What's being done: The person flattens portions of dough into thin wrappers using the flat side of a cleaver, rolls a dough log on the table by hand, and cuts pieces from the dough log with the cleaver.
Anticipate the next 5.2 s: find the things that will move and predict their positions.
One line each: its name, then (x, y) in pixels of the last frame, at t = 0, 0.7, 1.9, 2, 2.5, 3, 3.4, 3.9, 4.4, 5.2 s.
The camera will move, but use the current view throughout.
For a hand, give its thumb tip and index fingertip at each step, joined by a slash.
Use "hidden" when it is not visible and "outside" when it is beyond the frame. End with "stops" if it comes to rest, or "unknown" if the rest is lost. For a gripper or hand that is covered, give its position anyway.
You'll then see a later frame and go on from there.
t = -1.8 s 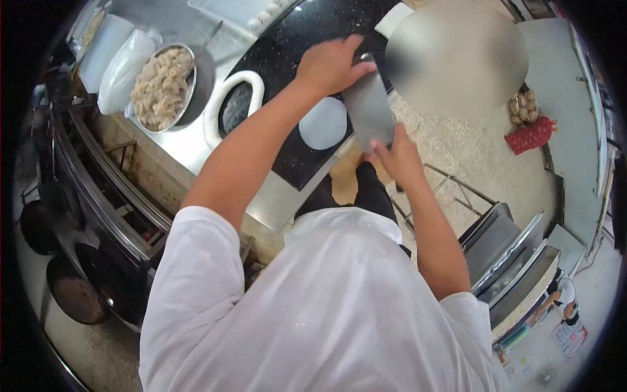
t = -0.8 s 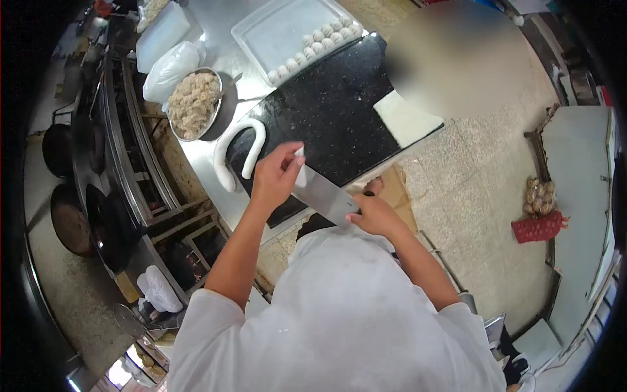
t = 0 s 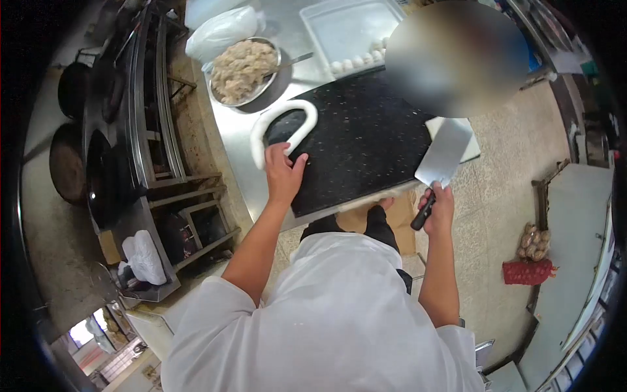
steel cleaver with black handle: (443, 157) (301, 169) (352, 194) (359, 186) (369, 177) (377, 173) (381, 192) (368, 188) (384, 198) (387, 172)
left hand: (302, 153)/(289, 141) (284, 155)/(280, 147) unknown
right hand: (436, 178)/(434, 183) (324, 201)/(328, 195) (363, 204)/(369, 200) (368, 198)/(374, 197) (371, 194)/(382, 200) (374, 199)/(394, 189) (382, 211)/(403, 202) (369, 200)/(378, 202) (379, 212)/(398, 207) (387, 209)/(400, 204)

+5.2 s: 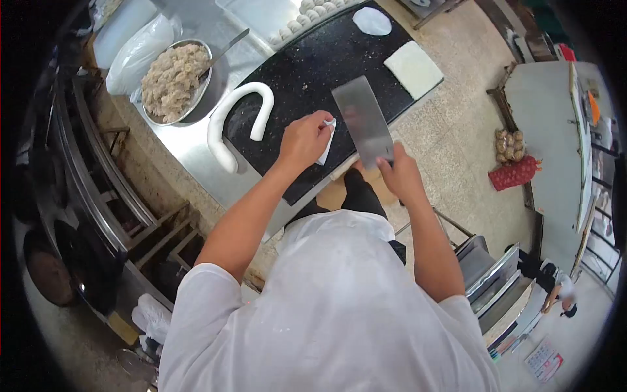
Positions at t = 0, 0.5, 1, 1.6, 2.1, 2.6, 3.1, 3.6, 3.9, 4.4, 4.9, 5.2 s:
steel cleaver with black handle: (364, 122) (358, 157) (433, 88) (280, 145) (364, 169) (408, 92) (339, 148) (341, 141) (342, 163) (354, 163) (344, 159) (365, 125)
thin round dough wrapper: (326, 140) (362, 80) (365, 26) stops
left hand: (330, 125)/(328, 116) (355, 61)/(354, 51) (338, 76)/(330, 54) (258, 139)/(250, 132) (293, 173)/(287, 160) (356, 134)/(355, 103) (358, 129)/(368, 99) (358, 134)/(375, 107) (356, 171)/(375, 147) (368, 170)/(384, 146) (362, 159)/(378, 133) (381, 116)/(390, 83)
right hand: (379, 158)/(389, 149) (390, 177)/(389, 165) (436, 116)/(432, 118) (324, 168)/(326, 160) (390, 204)/(393, 201) (410, 114)/(407, 120) (351, 156)/(358, 163) (347, 161)/(362, 151) (347, 191)/(363, 175) (357, 192)/(372, 176) (353, 186)/(365, 164) (368, 155)/(386, 142)

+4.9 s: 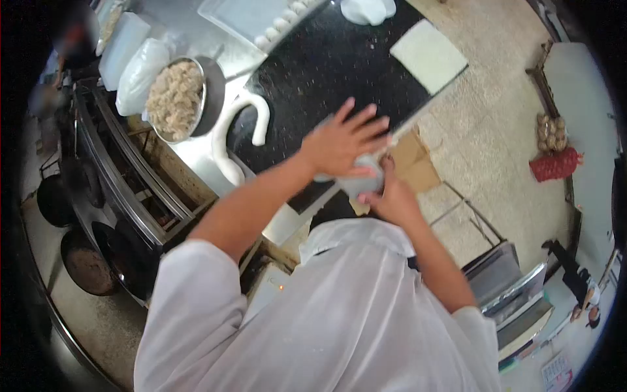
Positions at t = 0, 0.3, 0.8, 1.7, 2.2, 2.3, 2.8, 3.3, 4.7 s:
steel cleaver with black handle: (353, 167) (370, 132) (368, 143) (453, 91) (346, 122) (290, 153) (342, 175) (426, 76) (347, 161)
long curved white dough log: (224, 118) (224, 118) (224, 118) (224, 118) (222, 130) (221, 134) (222, 126) stops
thin round dough wrapper: (322, 173) (322, 173) (310, 162) (359, 14) stops
left hand: (370, 168)/(388, 137) (386, 122)/(392, 82) (319, 142)/(312, 132) (348, 57)/(334, 33) (259, 138)/(249, 135) (257, 147)/(245, 143) (278, 175)/(271, 172) (355, 148)/(354, 114) (363, 165)/(382, 134)
right hand: (364, 194)/(379, 168) (377, 164)/(399, 147) (385, 189)/(398, 176) (456, 128)/(453, 126) (374, 161)/(377, 155) (328, 184)/(328, 176) (372, 211)/(379, 203) (431, 99)/(428, 106) (358, 189)/(379, 170)

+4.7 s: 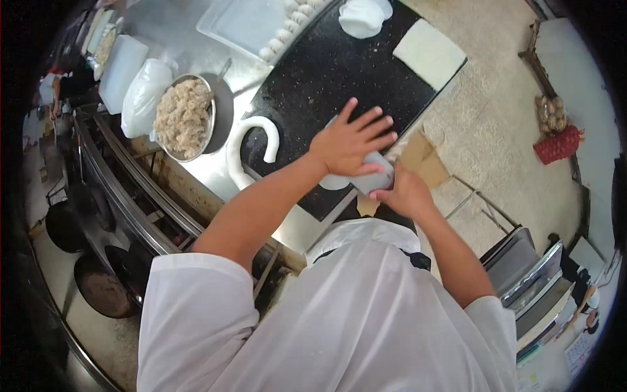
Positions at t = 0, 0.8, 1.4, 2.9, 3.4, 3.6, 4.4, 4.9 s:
steel cleaver with black handle: (362, 165) (361, 186) (360, 179) (418, 125) (408, 100) (303, 169) (482, 104) (354, 195)
long curved white dough log: (237, 136) (237, 136) (237, 136) (237, 136) (233, 145) stops
thin round dough wrapper: (334, 179) (334, 179) (334, 179) (354, 25) stops
left hand: (380, 167)/(394, 136) (376, 189)/(388, 159) (375, 178)/(390, 144) (336, 23)/(326, 14) (273, 155)/(260, 151) (270, 168)/(258, 164) (368, 165)/(365, 131) (371, 180)/(378, 144)
right hand: (376, 191)/(394, 170) (372, 214)/(381, 190) (369, 201)/(382, 180) (447, 161)/(448, 149) (419, 131)/(419, 134) (345, 191)/(348, 188) (474, 143)/(467, 142) (375, 197)/(378, 190)

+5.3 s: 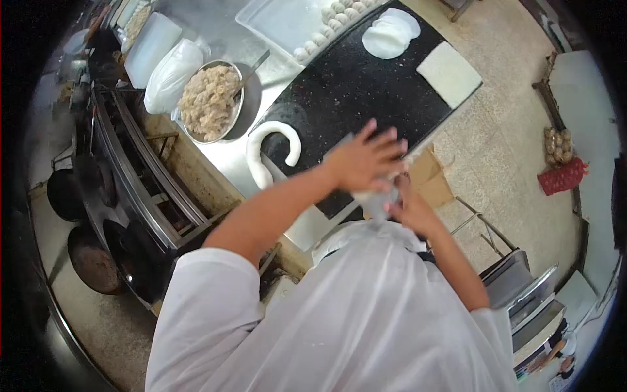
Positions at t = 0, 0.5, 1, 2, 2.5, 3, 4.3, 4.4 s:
steel cleaver with black handle: (369, 186) (367, 189) (378, 190) (370, 186) (393, 186) (356, 145) (328, 163) (292, 171)
long curved white dough log: (255, 139) (255, 139) (255, 139) (255, 139) (255, 139) (255, 139) (250, 152) (249, 151)
left hand: (385, 187)/(401, 158) (384, 202)/(401, 177) (394, 194)/(411, 168) (382, 188)/(397, 157) (393, 156)/(372, 137) (353, 161)/(349, 149) (292, 165)/(283, 157) (288, 167)/(279, 156)
right hand: (380, 203)/(387, 195) (380, 213)/(395, 188) (387, 204)/(402, 180) (379, 210)/(388, 191) (395, 221)/(411, 204) (384, 173)/(393, 160) (364, 189)/(368, 185) (338, 196)/(340, 187)

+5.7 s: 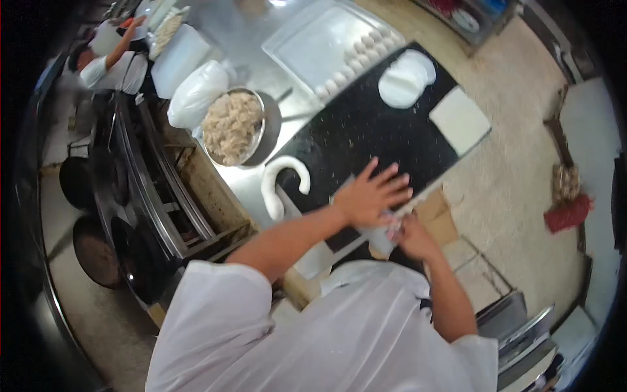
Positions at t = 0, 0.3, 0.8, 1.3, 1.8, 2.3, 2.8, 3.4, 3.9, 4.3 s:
steel cleaver with black handle: (370, 220) (381, 219) (380, 214) (383, 211) (384, 217) (411, 192) (395, 173) (435, 185) (434, 161) (319, 215)
long curved white dough log: (270, 171) (270, 171) (270, 171) (270, 171) (270, 171) (270, 171) (270, 171) (270, 171) (266, 178) (261, 189)
thin round dough wrapper: hidden hidden (368, 206) (368, 206) (368, 206) (368, 206) (361, 205) (398, 90) (389, 92) (389, 92)
left hand: (394, 219)/(408, 190) (400, 215)/(417, 187) (395, 219)/(416, 194) (399, 219)/(420, 192) (407, 216)/(422, 183) (424, 170)/(417, 138) (372, 189)/(368, 176) (381, 92)/(373, 83) (309, 187)/(298, 182) (297, 214)/(291, 207)
right hand: (391, 227)/(398, 218) (391, 231)/(402, 221) (386, 239)/(404, 220) (389, 238)/(407, 221) (392, 238)/(406, 213) (410, 225)/(430, 211) (410, 211)/(421, 201) (458, 218)/(463, 208) (439, 193)/(438, 196) (357, 239)/(358, 233)

